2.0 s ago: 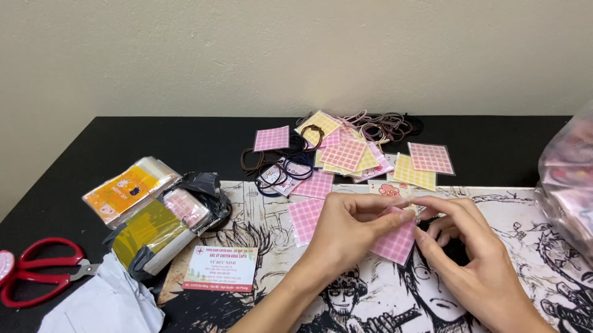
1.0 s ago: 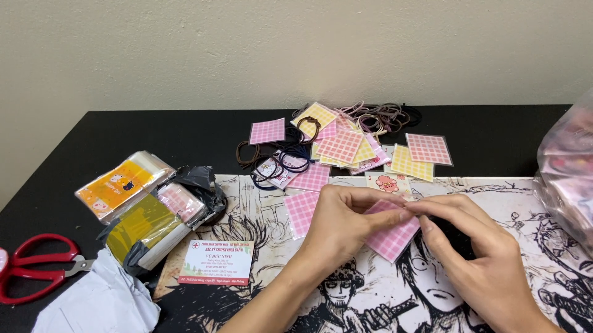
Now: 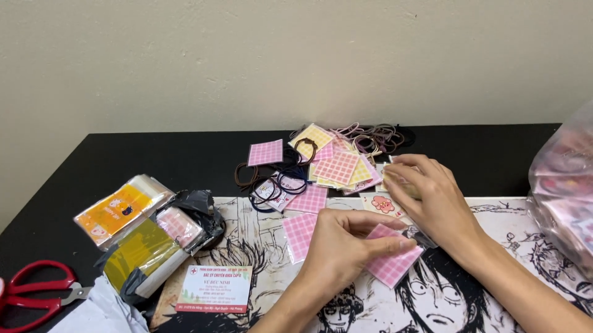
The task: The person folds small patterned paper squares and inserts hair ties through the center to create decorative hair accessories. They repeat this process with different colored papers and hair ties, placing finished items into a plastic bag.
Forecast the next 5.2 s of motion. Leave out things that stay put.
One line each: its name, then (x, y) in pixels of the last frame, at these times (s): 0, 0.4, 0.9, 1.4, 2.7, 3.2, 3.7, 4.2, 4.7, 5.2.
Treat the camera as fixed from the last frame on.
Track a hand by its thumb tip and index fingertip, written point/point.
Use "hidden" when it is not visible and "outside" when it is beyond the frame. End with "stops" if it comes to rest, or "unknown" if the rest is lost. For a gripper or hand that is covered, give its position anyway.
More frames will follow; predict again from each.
pink checkered packet: (393, 257) (396, 261) (394, 254) (383, 244) (379, 244) (377, 245) (375, 243) (379, 251) (383, 224) (380, 224)
brown hair tie: (305, 151) (305, 151) (327, 161) (397, 176) hidden (404, 220) (400, 214) (398, 220) (405, 214) (411, 208)
left hand: (410, 245)/(405, 227) (417, 254)/(414, 235) (408, 245)/(405, 229) (400, 235)/(392, 213) (398, 239)/(387, 209) (390, 232)/(388, 210) (394, 228)/(388, 199) (392, 234)/(393, 197) (387, 214)/(388, 199) (394, 224)/(385, 199)
right hand: (386, 188)/(385, 169) (352, 182)/(344, 167) (318, 180)/(325, 167) (415, 149)/(412, 151) (392, 224)/(388, 211) (386, 227)/(377, 214) (387, 224)/(395, 215) (383, 225)/(376, 220) (399, 210)/(388, 204) (396, 216)/(389, 205)

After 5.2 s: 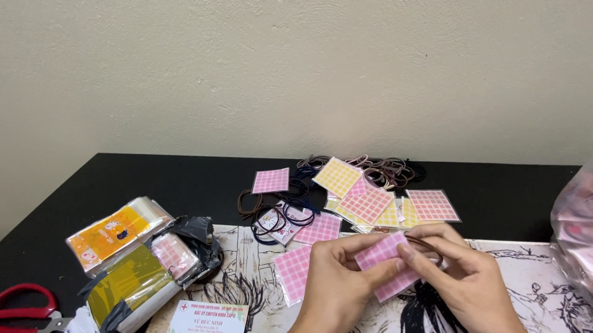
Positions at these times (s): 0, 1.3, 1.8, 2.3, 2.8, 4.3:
pink checkered packet: (389, 265) (388, 252) (396, 250) (402, 253) (398, 264) (391, 257)
left hand: (406, 268)/(396, 238) (396, 253)/(388, 231) (391, 252)/(388, 232) (398, 264)/(391, 240) (414, 274)/(404, 241) (402, 260)/(397, 238)
right hand: (407, 257)/(399, 244) (419, 245)/(398, 265) (403, 257)/(385, 247) (394, 270)/(378, 258) (415, 249)/(422, 210) (417, 242)/(411, 236)

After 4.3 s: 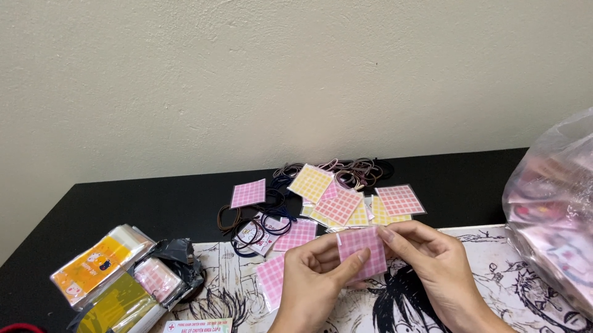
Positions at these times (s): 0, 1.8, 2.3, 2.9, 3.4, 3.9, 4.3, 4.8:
pink checkered packet: (361, 253) outside hidden hidden hidden hidden hidden hidden
pink checkered packet: (296, 234) (296, 234) (296, 234) (296, 234) (296, 234) (299, 240) (338, 214) (353, 238)
navy blue hair tie: (275, 223) (275, 223) (275, 223) (275, 223) (275, 223) (297, 229) hidden hidden
right hand: (385, 237)/(379, 231) outside (590, 153)/outside (421, 195)/(416, 190) (283, 249)/(286, 234) (307, 243)/(296, 234) (341, 229)/(337, 209) (362, 258)/(361, 234)

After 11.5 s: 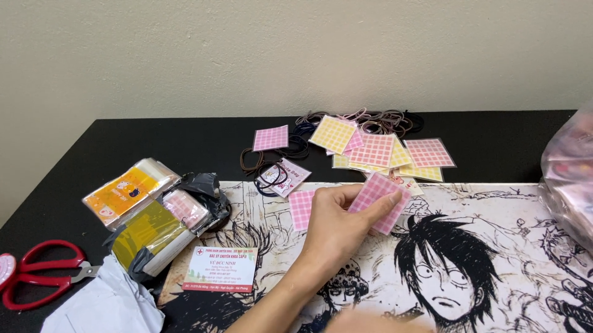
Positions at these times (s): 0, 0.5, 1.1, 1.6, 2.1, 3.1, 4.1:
pink checkered packet: (380, 203) (374, 199) (383, 204) (384, 210) (388, 209) (392, 213) (382, 209)
navy blue hair tie: hidden (403, 182) (398, 180) (398, 181) (402, 178) (414, 170) (424, 175)
left hand: (400, 197)/(397, 198) (388, 191)/(392, 199) (405, 200)/(405, 204) (403, 199)/(404, 206) (404, 198)/(397, 225) (405, 205)/(403, 227) (389, 191)/(392, 183)
right hand: outside/(350, 330) (399, 206)/(391, 181) (405, 202)/(398, 187) (405, 203)/(400, 193) (408, 197)/(405, 191) (419, 181)/(413, 177) (411, 190)/(407, 174)

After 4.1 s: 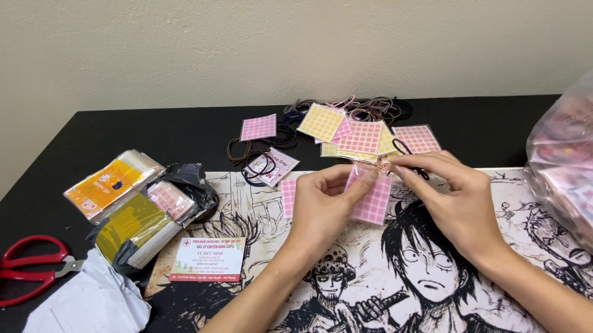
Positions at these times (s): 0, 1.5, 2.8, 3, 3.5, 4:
pink checkered packet: (369, 194) (362, 216) (370, 211) (369, 211) (380, 177) (372, 177)
navy blue hair tie: (410, 159) (376, 192) (391, 182) (389, 183) (416, 165) (404, 170)
left hand: (375, 176)/(378, 169) (370, 197)/(376, 179) (384, 192)/(375, 177) (385, 190)/(386, 175) (383, 186)/(382, 173) (377, 180)/(377, 168)
right hand: (398, 175)/(393, 158) (369, 207)/(361, 188) (382, 191)/(377, 182) (376, 195)/(371, 179) (401, 176)/(397, 161) (392, 185)/(383, 170)

